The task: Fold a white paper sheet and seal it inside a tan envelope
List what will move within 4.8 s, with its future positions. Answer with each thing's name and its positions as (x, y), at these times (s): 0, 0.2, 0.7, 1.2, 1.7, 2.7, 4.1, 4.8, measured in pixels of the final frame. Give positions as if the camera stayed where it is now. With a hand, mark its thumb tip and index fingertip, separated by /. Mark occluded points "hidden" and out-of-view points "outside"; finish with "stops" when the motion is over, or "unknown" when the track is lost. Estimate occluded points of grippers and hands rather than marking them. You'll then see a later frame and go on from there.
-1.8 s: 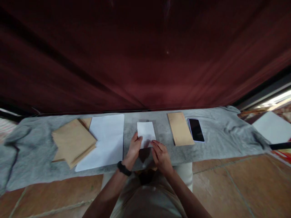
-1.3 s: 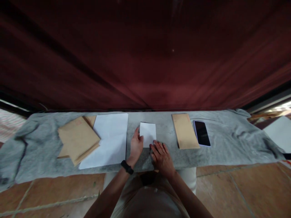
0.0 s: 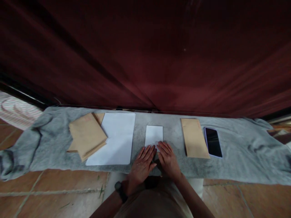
folded white paper sheet: (154, 137) (154, 137) (154, 137) (154, 139) (163, 134) (163, 140) (160, 140) (159, 138)
left hand: (156, 164)/(157, 151) (156, 165)/(155, 154) (154, 166)/(155, 153) (148, 148)/(146, 141) (155, 145)/(155, 142) (154, 137)/(156, 136) (150, 137)/(152, 135) (160, 152)/(159, 140)
right hand: (159, 154)/(155, 146) (151, 148)/(147, 142) (158, 137)/(158, 129) (159, 157)/(156, 148) (170, 148)/(167, 141) (172, 154)/(169, 147) (175, 149)/(177, 143) (161, 143)/(159, 135)

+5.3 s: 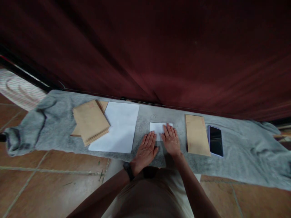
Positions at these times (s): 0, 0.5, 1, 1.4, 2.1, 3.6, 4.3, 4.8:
left hand: (157, 148)/(158, 135) (157, 139)/(158, 128) (154, 149)/(157, 138) (156, 149)/(157, 138) (158, 151)/(160, 139) (156, 152)/(155, 139) (152, 136)/(152, 128) (154, 132)/(155, 125)
right hand: (162, 135)/(164, 126) (162, 135)/(164, 126) (154, 148)/(153, 137) (166, 148)/(167, 137) (167, 135)/(168, 126) (162, 134)/(162, 126) (157, 142)/(157, 133) (167, 131)/(163, 131)

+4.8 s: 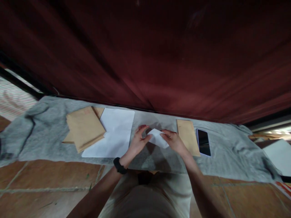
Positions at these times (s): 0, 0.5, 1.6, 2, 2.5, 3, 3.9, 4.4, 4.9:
folded white paper sheet: (158, 138) (152, 134) stops
left hand: (149, 136)/(150, 129) (143, 134)/(145, 133) (149, 142)/(145, 132) (152, 155)/(146, 142) (148, 156)/(145, 144) (150, 153)/(146, 141) (151, 137)/(149, 128) (151, 139)/(145, 130) (152, 148)/(149, 137)
right hand: (161, 134)/(158, 135) (154, 135)/(151, 130) (157, 139)/(158, 131) (156, 140)/(157, 131) (150, 149)/(148, 140) (158, 151)/(157, 141) (155, 138)/(156, 130) (156, 138)/(157, 130) (153, 139)/(158, 130)

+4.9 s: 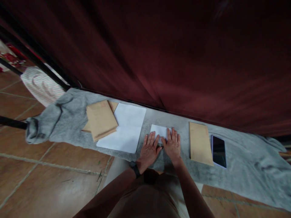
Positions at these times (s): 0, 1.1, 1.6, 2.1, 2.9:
left hand: (161, 148)/(159, 136) (156, 154)/(156, 142) (153, 143)/(154, 135) (153, 136)/(152, 131) (155, 134)/(155, 131)
right hand: (162, 139)/(168, 130) (158, 145)/(158, 136) (167, 144)/(169, 135) (166, 145)/(169, 136) (174, 137)/(170, 135)

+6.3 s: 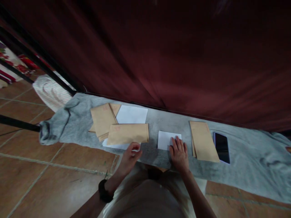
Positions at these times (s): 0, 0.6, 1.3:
tan envelope: (128, 133) (130, 135) (141, 134)
left hand: (141, 150)/(140, 145) (138, 147)/(143, 128) (146, 144)/(155, 127)

